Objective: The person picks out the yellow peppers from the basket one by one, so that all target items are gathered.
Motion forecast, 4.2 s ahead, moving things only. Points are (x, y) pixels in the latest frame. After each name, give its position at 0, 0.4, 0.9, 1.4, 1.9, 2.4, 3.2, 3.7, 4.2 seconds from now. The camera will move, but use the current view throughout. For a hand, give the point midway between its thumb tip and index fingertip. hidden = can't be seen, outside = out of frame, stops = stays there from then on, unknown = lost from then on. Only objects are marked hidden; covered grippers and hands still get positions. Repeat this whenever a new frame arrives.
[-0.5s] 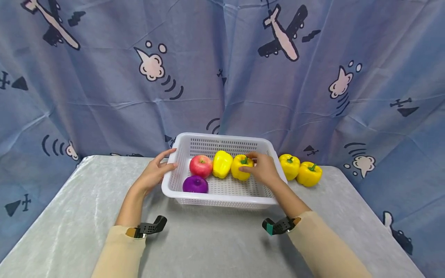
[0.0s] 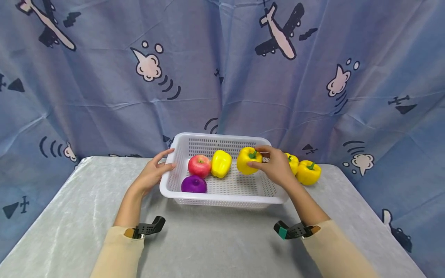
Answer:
yellow bell pepper: (249, 161) (260, 160) (284, 162) (304, 167) (303, 171) (294, 182) (290, 182) stops
right hand: (259, 156) (272, 156) (297, 157) (318, 161) (316, 166) (304, 175) (298, 180) (301, 176) (289, 166)

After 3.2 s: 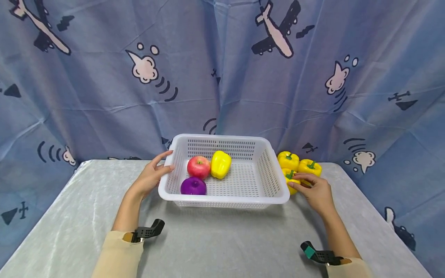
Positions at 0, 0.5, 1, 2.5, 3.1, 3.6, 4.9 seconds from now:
tall bright yellow bell pepper: (220, 164) (220, 164) (220, 164) (220, 164) (220, 164) (219, 165) (242, 153)
right hand: (298, 179) (301, 175) (289, 166) (230, 153) (231, 156) (227, 157) (250, 151)

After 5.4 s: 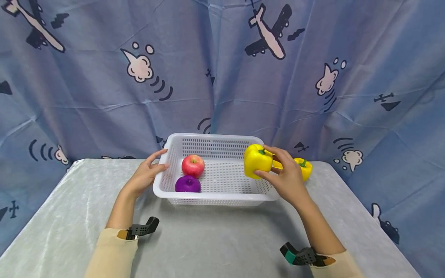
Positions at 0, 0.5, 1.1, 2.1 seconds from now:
tall bright yellow bell pepper: (258, 161) (284, 166) (301, 166) (308, 179)
right hand: (266, 160) (291, 163) (309, 162) (318, 175)

